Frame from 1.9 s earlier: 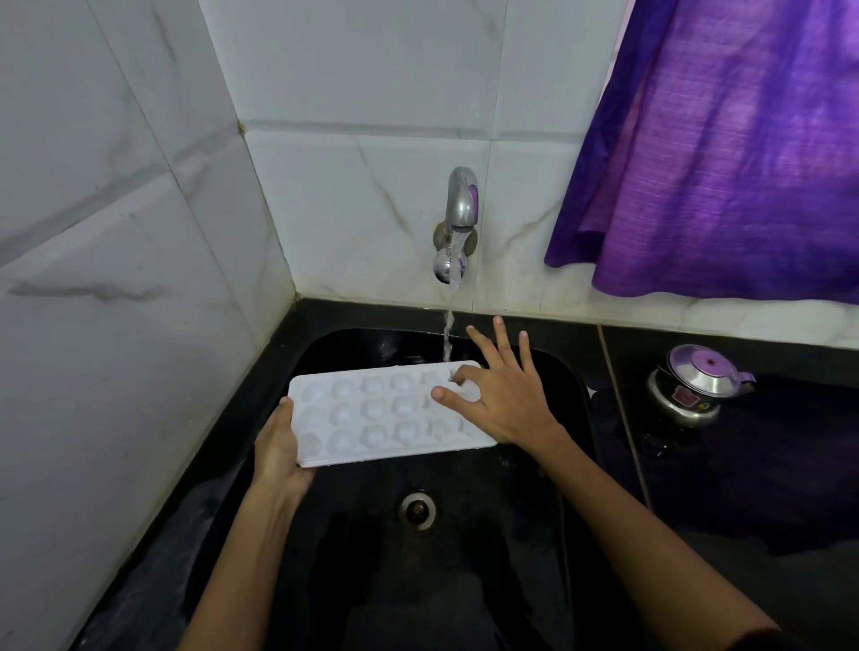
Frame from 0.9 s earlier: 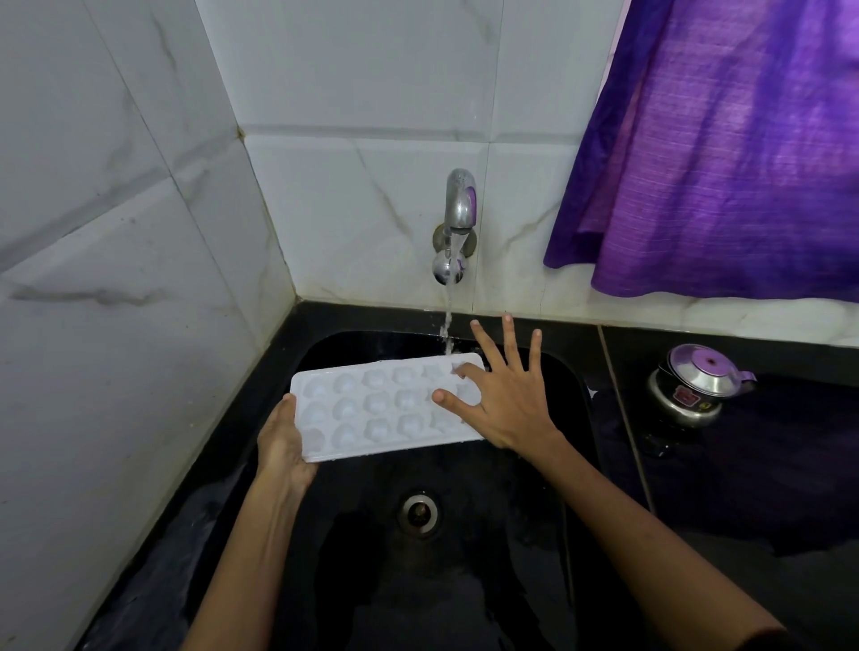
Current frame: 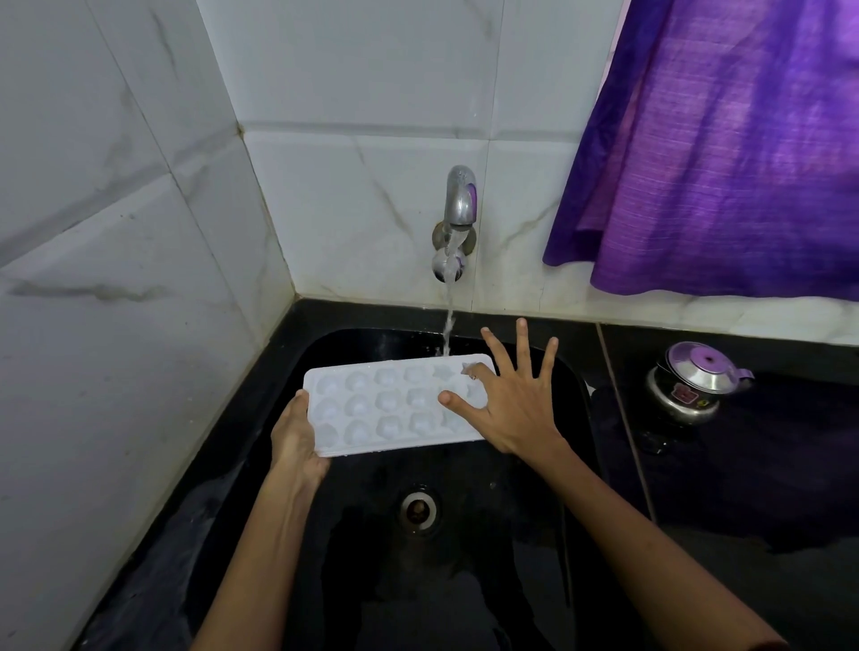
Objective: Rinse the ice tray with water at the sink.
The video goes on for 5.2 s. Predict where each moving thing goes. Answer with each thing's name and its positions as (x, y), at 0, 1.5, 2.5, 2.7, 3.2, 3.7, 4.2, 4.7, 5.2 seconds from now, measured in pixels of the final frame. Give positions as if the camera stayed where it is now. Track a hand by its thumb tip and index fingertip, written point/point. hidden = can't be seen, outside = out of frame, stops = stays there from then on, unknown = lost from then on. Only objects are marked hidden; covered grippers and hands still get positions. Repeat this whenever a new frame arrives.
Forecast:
white ice cube tray: (405, 404) (385, 377) (400, 379) (402, 381) (412, 385) (429, 394) (429, 394) (432, 385) (443, 383)
left hand: (308, 390)/(329, 389) (290, 371)/(308, 369) (310, 373)/(328, 370) (310, 373)/(330, 371) (314, 375)/(334, 373) (333, 381)/(351, 381) (330, 383)/(350, 383) (338, 373)/(357, 373) (344, 366)/(362, 366)
right hand: (440, 393)/(459, 370) (428, 394)/(452, 365) (456, 401)/(477, 389) (458, 404)/(480, 393) (466, 409)/(486, 398) (444, 387)/(457, 360) (429, 381)/(451, 366) (433, 367)/(456, 356) (443, 359)/(466, 360)

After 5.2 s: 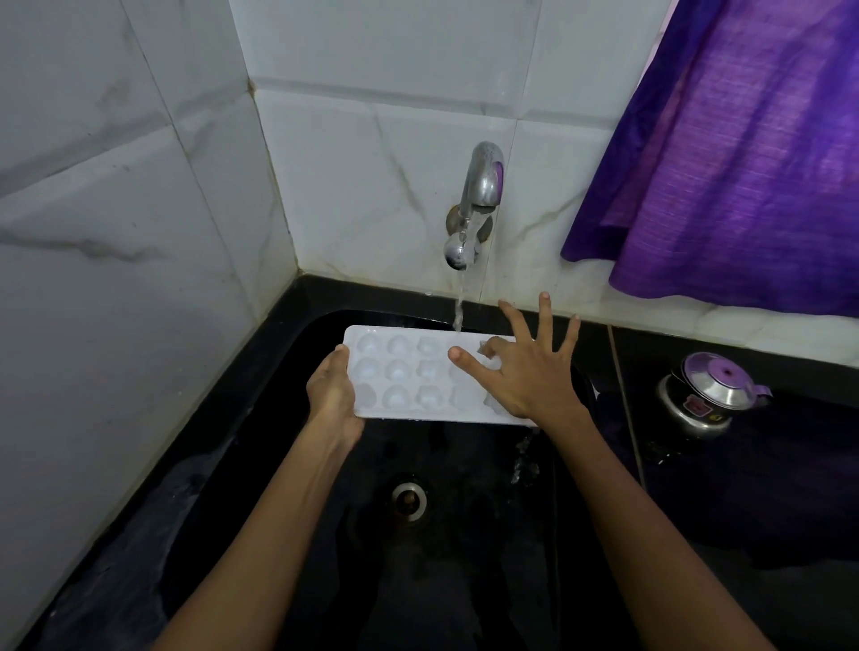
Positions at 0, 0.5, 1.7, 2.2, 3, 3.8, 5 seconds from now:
white ice cube tray: (447, 375) (444, 369) (442, 369) (438, 369) (443, 374) (479, 377) (471, 371)
left hand: (345, 348)/(363, 350) (341, 345)/(362, 347) (341, 351)/(361, 353) (339, 348)/(359, 350) (347, 352)/(366, 354) (375, 352)/(397, 356) (368, 349)/(387, 351)
right hand: (450, 350)/(473, 353) (494, 354)/(478, 360) (477, 357)/(470, 365) (466, 408)/(477, 390) (473, 411)/(488, 402) (473, 378)/(484, 347) (439, 363)/(460, 346)

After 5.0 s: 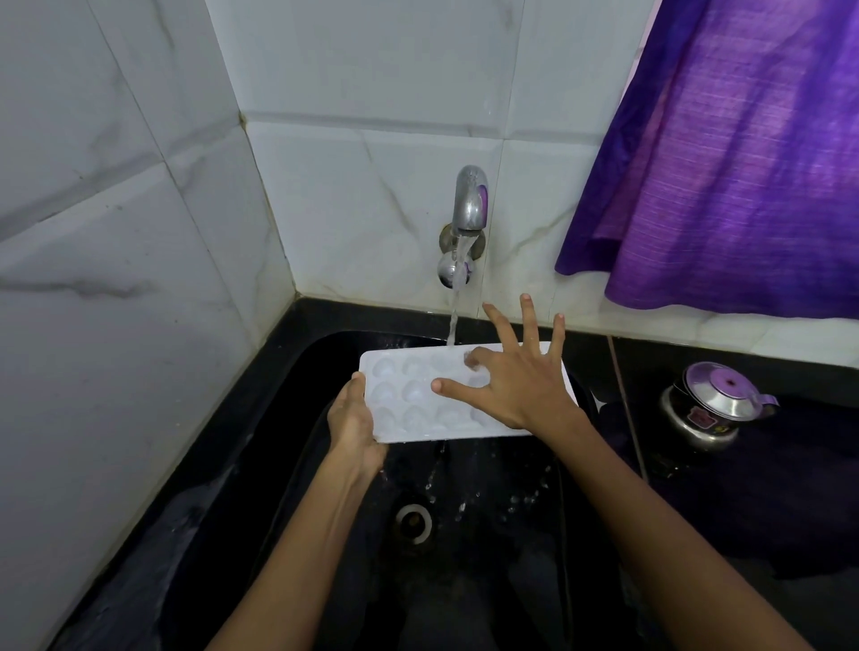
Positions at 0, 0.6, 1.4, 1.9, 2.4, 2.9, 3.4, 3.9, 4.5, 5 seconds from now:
white ice cube tray: (468, 391) (465, 394) (460, 409) (460, 419) (457, 416) (465, 419) (471, 423) stops
left hand: (364, 372)/(384, 374) (360, 373)/(379, 374) (355, 386)/(375, 387) (350, 396)/(371, 396) (350, 397)/(370, 397) (353, 397)/(376, 398) (361, 398)/(383, 399) stops
right hand: (433, 387)/(457, 365) (445, 429)/(460, 389) (436, 441)/(459, 406) (434, 464)/(458, 414) (441, 481)/(459, 413) (438, 488)/(470, 461) (449, 480)/(484, 451) (414, 429)/(442, 395) (412, 432)/(439, 393) (413, 437)/(440, 395)

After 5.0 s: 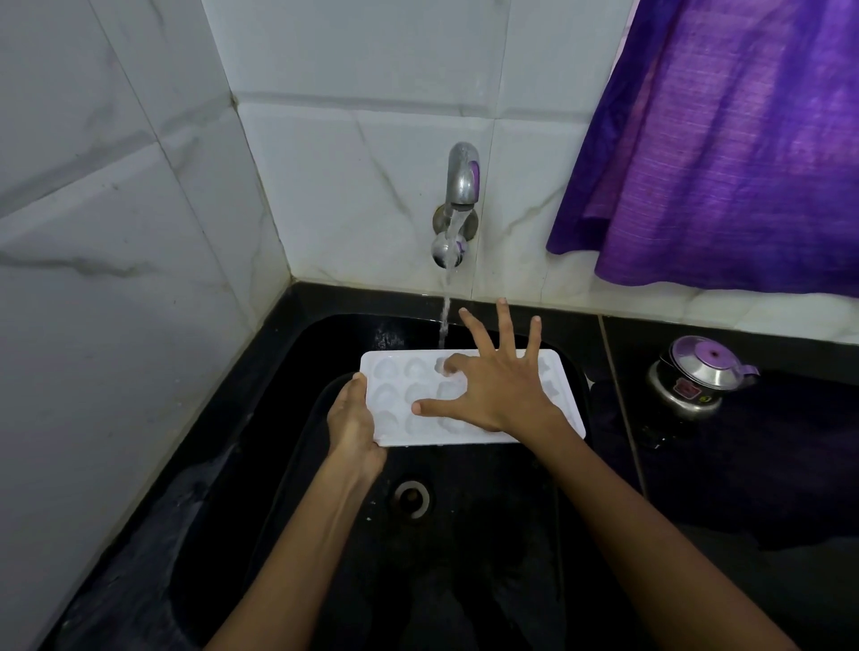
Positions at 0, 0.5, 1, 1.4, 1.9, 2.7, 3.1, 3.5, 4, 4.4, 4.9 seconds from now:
white ice cube tray: (468, 396) (471, 391) (469, 396) (470, 398) (464, 389) (472, 397) (480, 398) (488, 400) stops
left hand: (365, 376)/(383, 373) (363, 369)/(383, 371) (362, 375)/(380, 375) (364, 377)/(382, 378) (358, 372)/(378, 372) (366, 378)/(385, 377) (375, 379)/(394, 379) (383, 382)/(400, 381) stops
right hand: (411, 409)/(436, 370) (420, 441)/(436, 383) (412, 437)/(435, 391) (416, 443)/(434, 397) (425, 470)/(438, 409) (423, 479)/(441, 420) (425, 474)/(444, 423) (424, 406)/(451, 390) (403, 400)/(424, 374) (403, 406)/(429, 378) (408, 425)/(425, 377)

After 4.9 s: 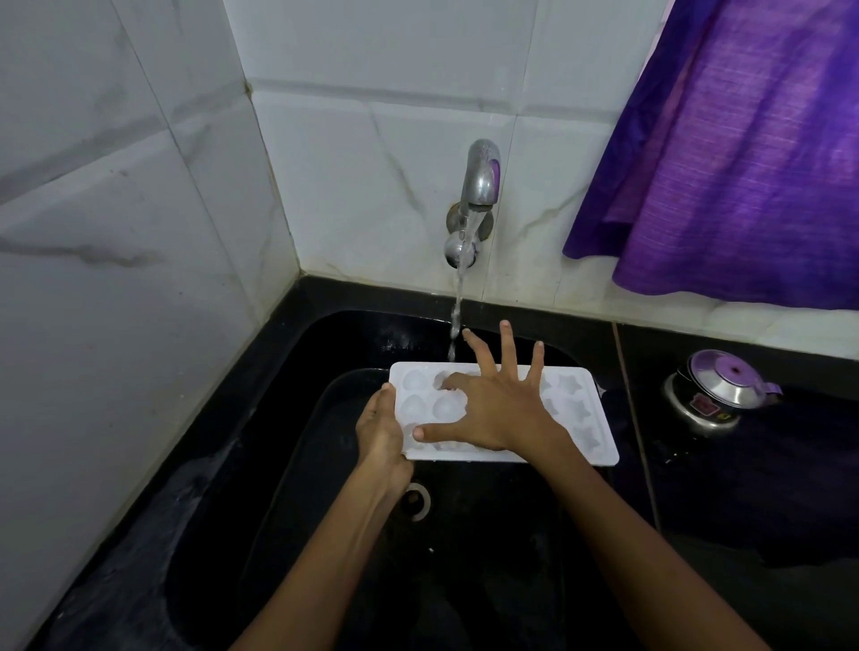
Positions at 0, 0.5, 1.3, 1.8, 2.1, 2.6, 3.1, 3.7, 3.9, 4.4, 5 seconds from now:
white ice cube tray: (501, 412) (500, 412) (502, 419) (491, 410) (497, 411) (497, 408) (498, 408) (513, 423) (521, 427) stops
left hand: (391, 385)/(408, 386) (387, 386)/(407, 386) (392, 390)/(411, 390) (381, 385)/(401, 384) (386, 386)/(402, 384) (386, 385)/(402, 384) (389, 387)/(405, 385) (406, 397)/(424, 396) (416, 397)/(428, 398) stops
right hand: (413, 431)/(432, 380) (401, 472)/(426, 405) (407, 468)/(428, 412) (419, 479)/(432, 415) (416, 509)/(419, 435) (418, 477)/(443, 461) (420, 471)/(440, 429) (434, 400)/(441, 395) (419, 392)/(425, 391) (409, 379)/(425, 390) (453, 362)/(440, 386)

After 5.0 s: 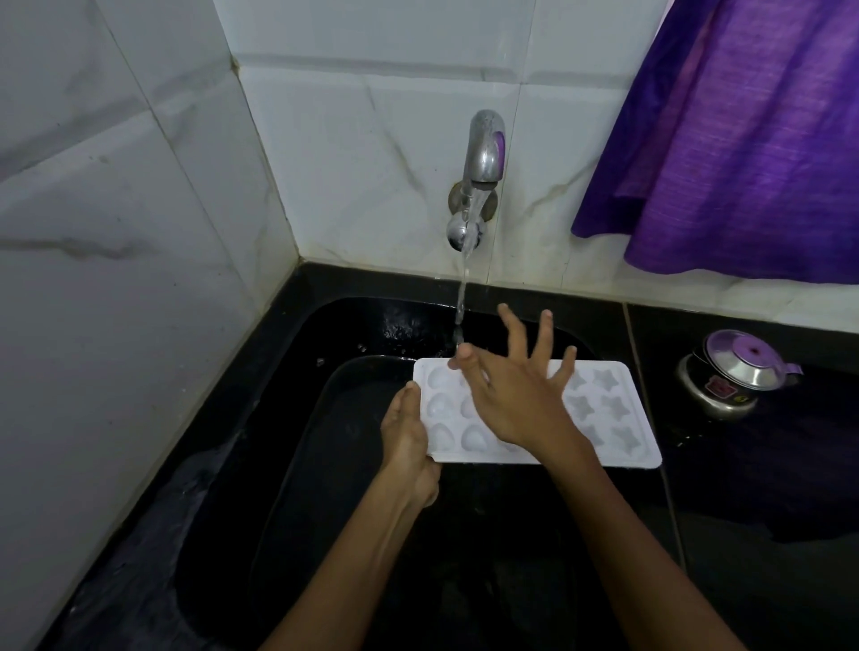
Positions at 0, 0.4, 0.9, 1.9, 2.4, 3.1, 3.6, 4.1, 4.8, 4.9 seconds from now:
white ice cube tray: (533, 411) (537, 410) (531, 410) (524, 405) (526, 403) (513, 402) (505, 392) (487, 387) (474, 379) (472, 377)
left hand: (420, 384)/(437, 383) (426, 382)/(436, 382) (421, 382)/(430, 381) (410, 381)/(424, 379) (409, 377)/(423, 378) (398, 381)/(410, 381) (391, 370)/(409, 369) (377, 362)/(399, 358) (375, 353)/(395, 353) (372, 352)/(394, 351)
right hand: (458, 351)/(446, 374) (426, 377)/(430, 400) (415, 384)/(433, 423) (405, 445)/(424, 460) (403, 421)/(431, 449) (393, 434)/(420, 439) (485, 329)/(457, 343) (447, 201)/(446, 220) (445, 218)/(448, 221) (444, 215)/(444, 220)

